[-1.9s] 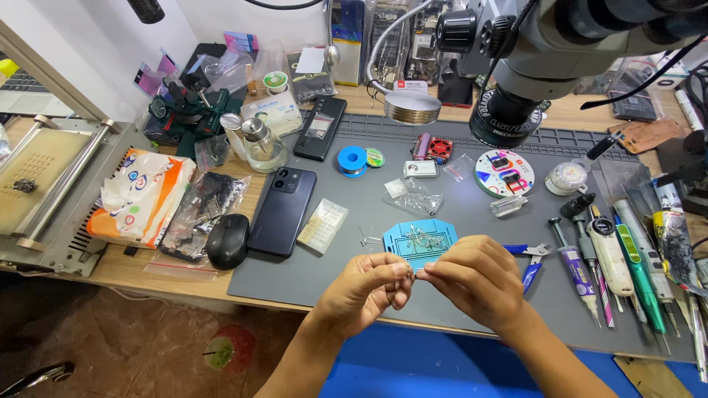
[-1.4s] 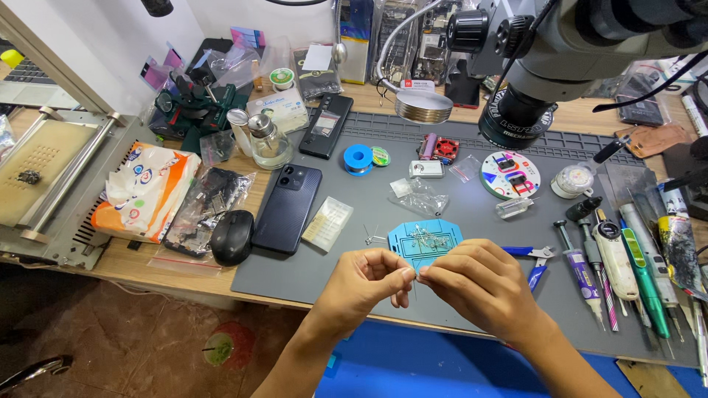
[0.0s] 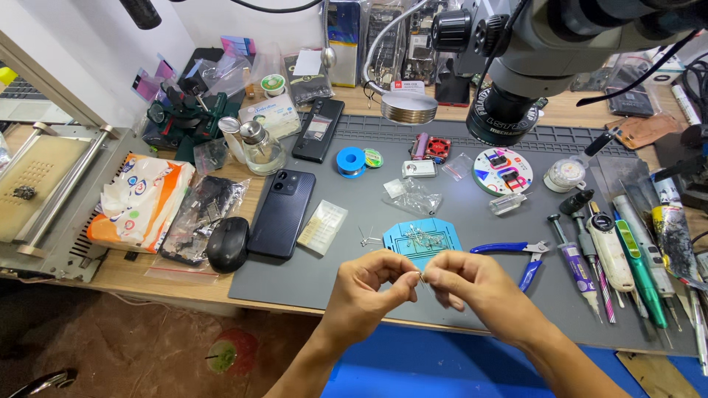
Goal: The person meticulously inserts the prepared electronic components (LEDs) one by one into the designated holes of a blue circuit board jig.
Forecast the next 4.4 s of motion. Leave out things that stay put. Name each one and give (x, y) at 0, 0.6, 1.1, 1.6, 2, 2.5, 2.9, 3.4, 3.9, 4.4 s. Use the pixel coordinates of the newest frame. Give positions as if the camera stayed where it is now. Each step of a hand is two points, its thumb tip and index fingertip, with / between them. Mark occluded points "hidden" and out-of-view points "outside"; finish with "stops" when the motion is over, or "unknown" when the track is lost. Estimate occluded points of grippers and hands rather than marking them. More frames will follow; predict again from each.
clear LED with wire legs: (420, 275) (423, 275) (415, 275) (424, 273) (416, 260) (416, 261) (407, 251) (407, 259) (405, 250) (384, 234)
left hand: (417, 278)/(417, 278) (420, 277)/(419, 280) (410, 270)/(410, 272) (419, 276)/(419, 277) (408, 263)/(408, 267) (414, 263)/(414, 264) (391, 244)/(409, 254) (400, 258)/(404, 256) (401, 252)/(401, 245) (373, 231)/(378, 226)
right hand: (427, 273)/(429, 288) (424, 281)/(432, 278) (432, 279)/(436, 251) (424, 280)/(431, 281) (435, 265)/(432, 247) (419, 267)/(423, 266) (417, 255)/(420, 256) (410, 263)/(409, 261) (411, 249)/(412, 248) (384, 241)/(381, 236)

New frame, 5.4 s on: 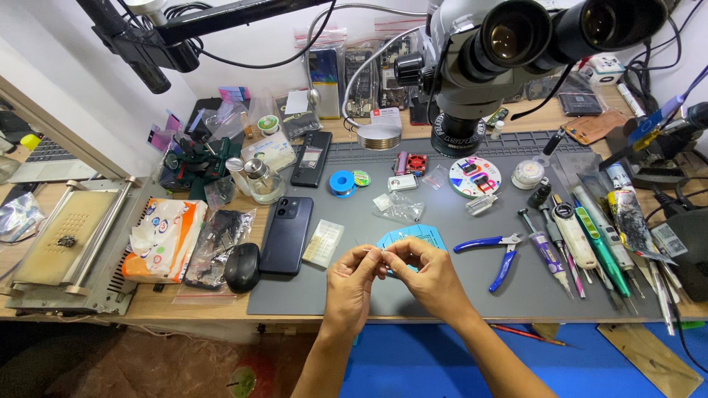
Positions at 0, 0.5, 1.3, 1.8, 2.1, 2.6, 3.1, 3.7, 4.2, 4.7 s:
clear LED with wire legs: (383, 253) (389, 254) (371, 272) (368, 263) (359, 259) hidden hidden (354, 260) (354, 260) hidden
clear LED with wire legs: hidden hidden hidden hidden hidden (408, 238) (396, 231) (411, 224) stops
left hand: (376, 252)/(381, 253) (386, 257)/(390, 258) (364, 274)/(366, 280) (361, 267)/(359, 272) (351, 263)/(341, 259) (410, 243)/(408, 232) (388, 224)/(392, 222) (401, 222)/(409, 221) (402, 225)/(408, 224) (398, 226)/(396, 221)
right hand: (383, 256)/(381, 261) (391, 260)/(396, 269) (417, 272)/(411, 267) (414, 270)/(410, 271) (429, 255)/(422, 252) (427, 238)/(425, 237) (444, 222)/(439, 224) (424, 216)/(420, 218) (426, 222)/(420, 224) (425, 221)/(426, 218)

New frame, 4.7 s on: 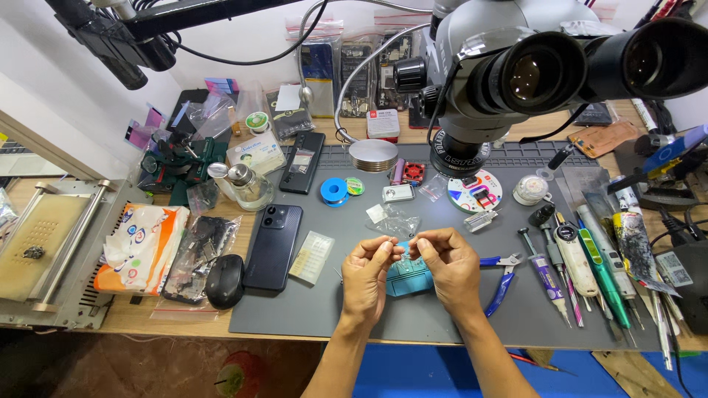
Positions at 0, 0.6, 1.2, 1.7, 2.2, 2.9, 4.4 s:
clear LED with wire legs: (403, 243) (394, 240) (394, 242) (395, 245) (396, 251) (396, 257) (414, 263)
left hand: (390, 244)/(389, 238) (387, 243)/(386, 236) (386, 244)/(385, 237) (385, 245)/(381, 235) (390, 248)/(390, 236) (395, 256)/(392, 244) (411, 268)/(411, 258)
right hand: (419, 241)/(420, 237) (402, 237)/(405, 221) (399, 244)/(403, 223) (404, 246)/(406, 232) (404, 250)/(404, 243) (397, 264)/(401, 256) (420, 258)/(415, 262)

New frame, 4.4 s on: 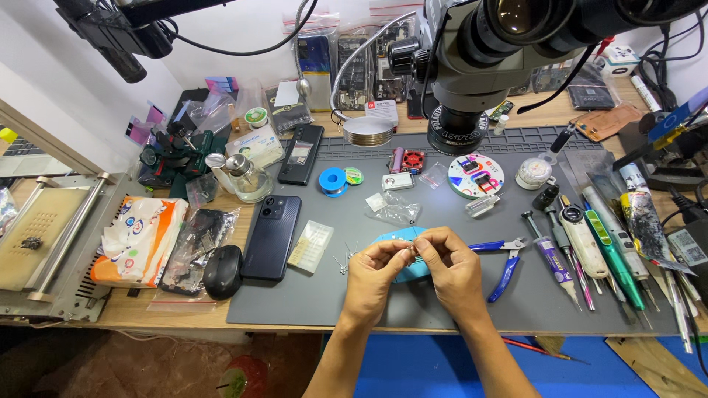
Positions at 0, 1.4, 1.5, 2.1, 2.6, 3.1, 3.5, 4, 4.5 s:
left hand: (412, 252)/(411, 242) (414, 251)/(414, 243) (411, 250)/(412, 244) (409, 246)/(411, 239) (413, 251)/(415, 242) (414, 251)/(413, 242) (402, 247)/(402, 241) (397, 244)/(396, 239) (398, 244)/(397, 238)
right hand: (420, 239)/(415, 245) (420, 241)/(418, 242) (418, 241)/(416, 243) (420, 240)/(417, 240) (429, 235)/(426, 235) (423, 237)/(420, 235) (421, 239)/(422, 237) (421, 237)/(422, 231) (417, 240)/(418, 231)

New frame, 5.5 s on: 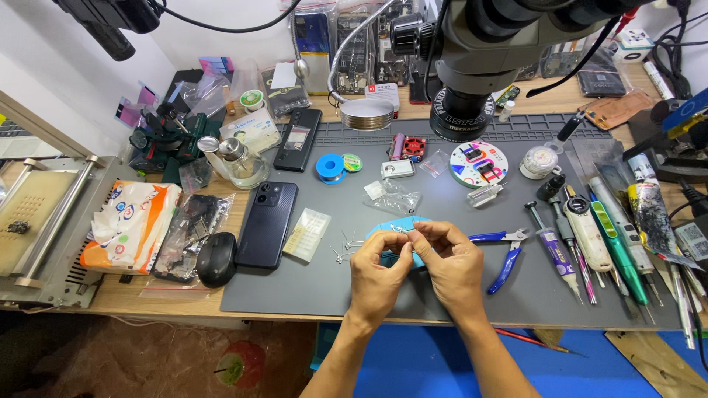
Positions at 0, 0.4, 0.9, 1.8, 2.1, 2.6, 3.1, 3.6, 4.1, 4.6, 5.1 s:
clear LED with wire legs: (404, 231) (387, 196) (383, 179) (387, 219) (390, 222) (388, 221) (388, 222) (390, 223) (387, 225) (393, 230) (399, 233)
left hand: (410, 244)/(411, 240) (389, 205)/(391, 196) (375, 185)/(382, 178) (379, 222)/(384, 217) (383, 225)/(385, 218) (383, 224)/(385, 217) (385, 228)/(386, 224) (387, 231)/(389, 229) (385, 232)/(386, 229) (390, 236)/(391, 234) (397, 237)/(397, 232)
right hand: (410, 232)/(415, 225) (388, 195)/(393, 182) (396, 179)/(395, 170) (397, 223)/(396, 214) (399, 223)/(403, 214) (401, 222)/(408, 213) (397, 225)/(404, 215) (394, 230)/(400, 217) (394, 233)/(398, 221) (398, 235)/(397, 221) (404, 231)/(404, 231)

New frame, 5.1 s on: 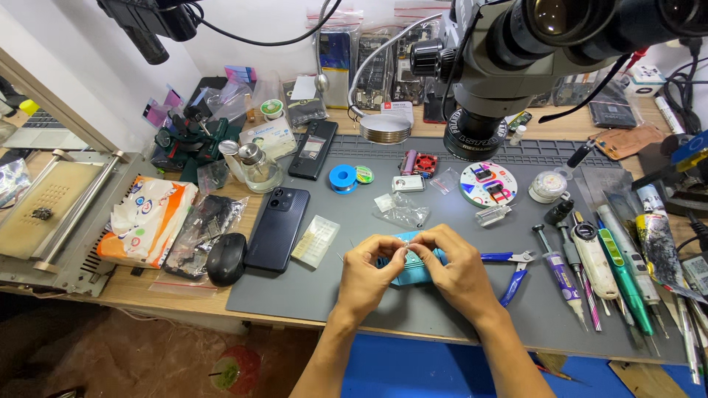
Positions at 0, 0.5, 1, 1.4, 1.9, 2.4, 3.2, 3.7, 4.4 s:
left hand: (404, 250)/(405, 245) (405, 247)/(407, 240) (402, 245)/(405, 237) (400, 241)/(403, 239) (386, 234)/(391, 237) (382, 234)/(387, 236) (390, 237)/(394, 236) (396, 240)/(401, 241) (397, 240)/(400, 240)
right hand: (412, 244)/(412, 245) (415, 240)/(414, 237) (411, 241)/(410, 237) (405, 244)/(404, 238) (407, 245)/(405, 241) (395, 254)/(398, 252) (405, 245)/(406, 236) (406, 243)/(405, 243) (409, 245)/(409, 243)

